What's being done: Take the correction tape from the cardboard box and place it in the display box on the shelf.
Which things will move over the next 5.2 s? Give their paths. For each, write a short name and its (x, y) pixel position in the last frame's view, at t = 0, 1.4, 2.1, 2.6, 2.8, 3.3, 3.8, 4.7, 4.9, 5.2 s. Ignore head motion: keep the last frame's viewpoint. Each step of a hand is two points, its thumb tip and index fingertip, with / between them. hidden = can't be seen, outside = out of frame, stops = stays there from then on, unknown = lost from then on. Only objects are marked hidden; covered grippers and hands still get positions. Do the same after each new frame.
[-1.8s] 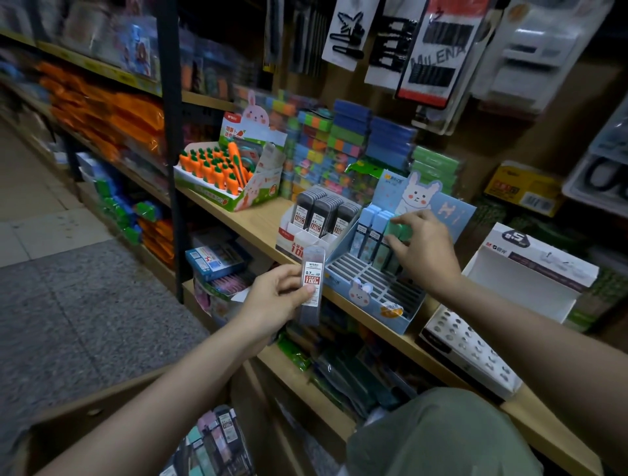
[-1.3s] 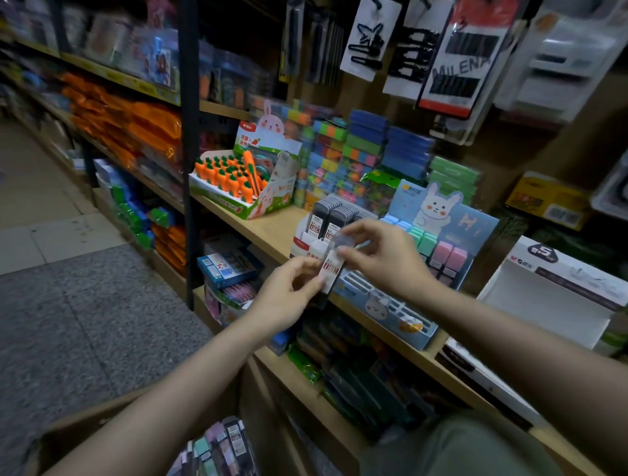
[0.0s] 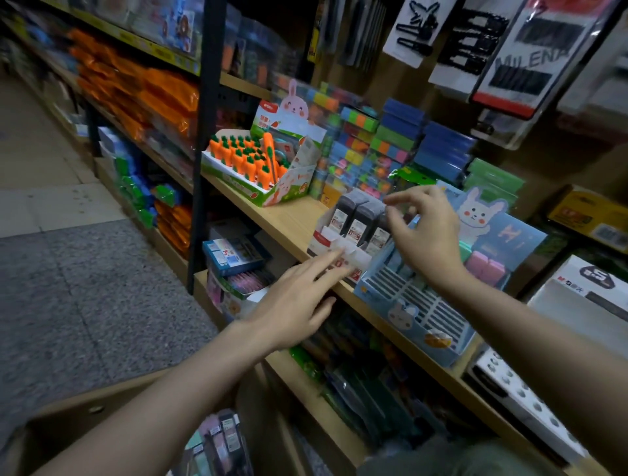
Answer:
grey case with white and red label: hidden outside outside (212, 357) (271, 328) (337, 303) (340, 302) (351, 290) (355, 286) (398, 224)
mint green slim case: hidden outside outside (261, 384) (322, 343) (477, 264) (457, 270) hidden hidden hidden
left hand: (336, 294)/(352, 261) outside outside (212, 393)/(216, 309) (277, 362)/(275, 287) (345, 330)/(338, 256) (348, 328)/(337, 251) (349, 314)/(357, 289) (351, 314)/(361, 291) (336, 281)/(335, 248)
right hand: (386, 205)/(381, 202) outside outside/(190, 454) (260, 359)/(275, 342) (318, 315)/(336, 301) (476, 249)/(499, 232) (458, 256)/(474, 244) (393, 259)/(396, 230) (360, 267)/(369, 251) (410, 199)/(428, 193)

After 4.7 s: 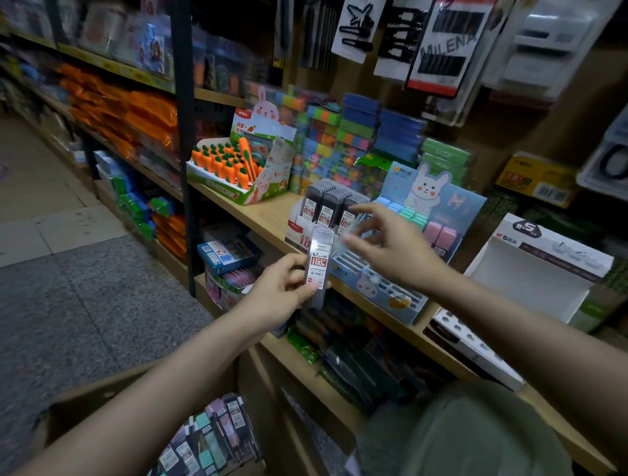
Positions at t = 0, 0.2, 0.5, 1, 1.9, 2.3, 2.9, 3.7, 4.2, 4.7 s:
grey case with white and red label: (318, 267) (320, 262) (352, 204) (342, 219) stops
grey case with white and red label: outside outside outside outside outside outside outside (175, 437) (248, 322) (305, 278)
mint green slim case: outside outside outside outside outside outside outside (218, 420) (305, 319) (437, 227)
left hand: (314, 286)/(321, 264) (316, 285)/(324, 265) (304, 260)/(302, 233) (321, 256)/(324, 222) (248, 343)/(253, 335) outside outside (178, 406)/(176, 397) (259, 312)/(263, 282) (313, 263)/(316, 225)
right hand: (344, 233)/(347, 209) (319, 244)/(325, 230) (359, 181)/(372, 174) (342, 204)/(353, 193) (258, 323)/(256, 312) outside outside (220, 400)/(223, 378) (303, 292)/(317, 276) (437, 212)/(459, 190)

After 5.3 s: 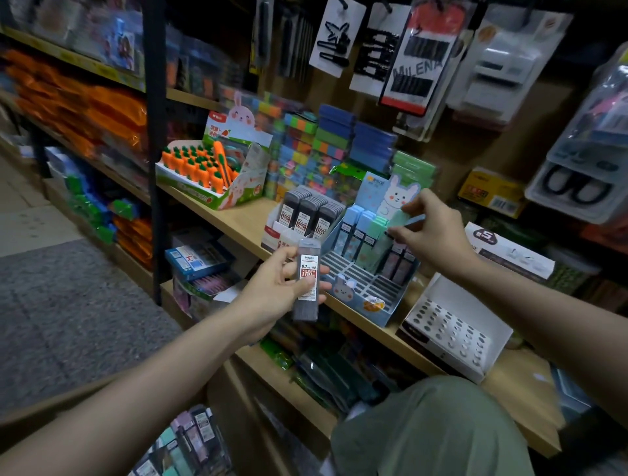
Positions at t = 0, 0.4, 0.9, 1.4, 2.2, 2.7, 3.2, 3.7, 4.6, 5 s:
grey case with white and red label: (307, 280) (291, 276) (289, 271) (286, 255) (323, 216) (320, 226) stops
mint green slim case: (387, 238) (368, 244) (364, 246) hidden hidden hidden hidden hidden hidden hidden
left hand: (312, 278)/(315, 254) (294, 273)/(298, 255) (292, 270)/(292, 253) (288, 252)/(290, 236) (291, 268)/(299, 231) (285, 278)/(299, 233) (176, 397)/(182, 385) outside outside outside
right hand: (388, 227)/(404, 211) (370, 233)/(379, 220) (365, 239)/(373, 226) (286, 230)/(290, 210) (322, 202)/(327, 189) (320, 217)/(323, 198) (222, 381)/(208, 366) outside/(182, 462) outside/(180, 453) outside/(173, 456)

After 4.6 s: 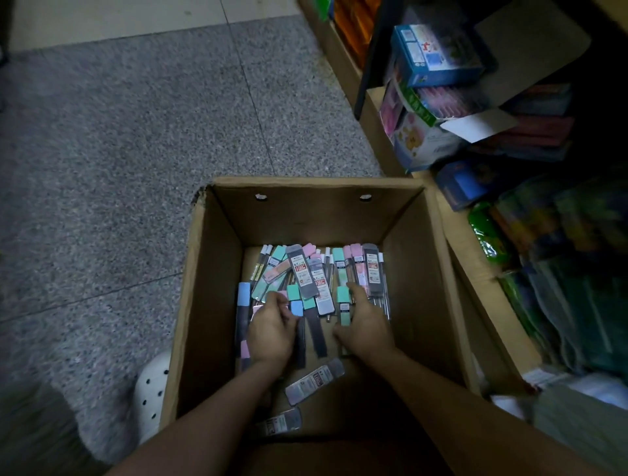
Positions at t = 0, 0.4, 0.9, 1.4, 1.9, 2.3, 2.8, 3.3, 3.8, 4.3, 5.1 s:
light blue slim case: (298, 332) (298, 330) (287, 303) (354, 201) hidden hidden outside outside outside hidden outside
mint green slim case: (344, 314) (342, 325) (339, 318) (410, 235) hidden hidden hidden hidden hidden hidden hidden
left hand: (289, 310)/(286, 301) (312, 338)/(287, 304) (286, 309)/(283, 303) (353, 188)/(359, 222) unknown
right hand: (334, 323)/(346, 283) (333, 328)/(340, 283) (327, 321)/(342, 279) (390, 232)/(433, 185) unknown

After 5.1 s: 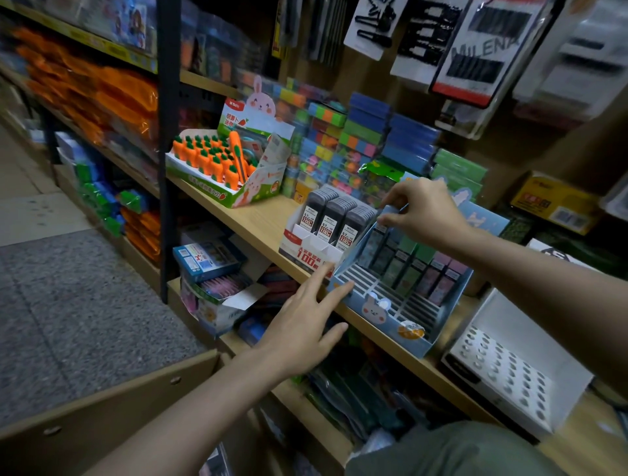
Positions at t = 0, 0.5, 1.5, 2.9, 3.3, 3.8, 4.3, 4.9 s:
grey case with white and red label: outside outside outside outside outside (210, 381) (304, 313) (304, 305)
mint green slim case: outside outside outside outside outside (287, 367) (345, 323) (433, 256)
left hand: (349, 321)/(354, 276) (347, 322)/(353, 277) outside outside outside/(122, 454) (243, 357)/(229, 303) (329, 316)/(321, 275) (315, 306)/(318, 271)
right hand: (375, 216)/(383, 205) (373, 229)/(386, 217) outside outside outside/(195, 421) (275, 374)/(287, 304) (327, 325)/(331, 252) (427, 233)/(434, 212)

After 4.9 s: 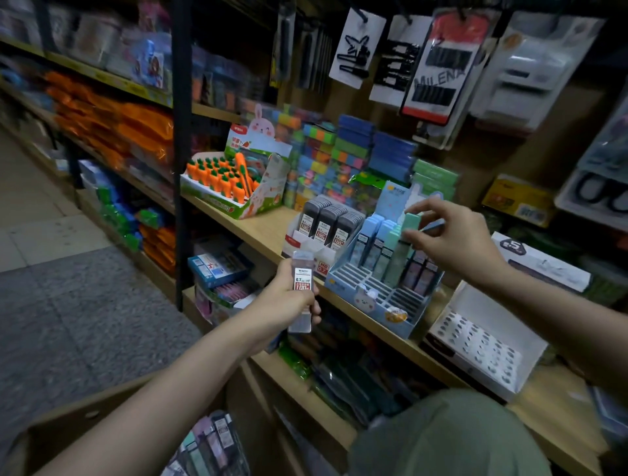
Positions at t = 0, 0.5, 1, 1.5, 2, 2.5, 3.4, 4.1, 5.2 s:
grey case with white and red label: (301, 292) (296, 295) (307, 293) (301, 279) (346, 215) (336, 238) hidden hidden hidden
mint green slim case: (402, 247) (384, 255) (382, 260) hidden hidden hidden hidden hidden hidden
grey case with white and red label: outside outside outside outside outside outside outside (173, 465) (175, 472)
left hand: (311, 296)/(314, 266) (305, 304)/(306, 276) (316, 298)/(315, 274) (304, 272)/(312, 263) (315, 262)/(313, 228) (321, 275)/(324, 235) outside outside (174, 469)/(162, 460)
right hand: (402, 231)/(406, 212) (383, 242)/(387, 226) (385, 252)/(392, 233) (307, 247)/(310, 237) (357, 188)/(361, 187) (338, 221)/(345, 219) (206, 471)/(207, 450) outside/(172, 458) outside/(181, 472)

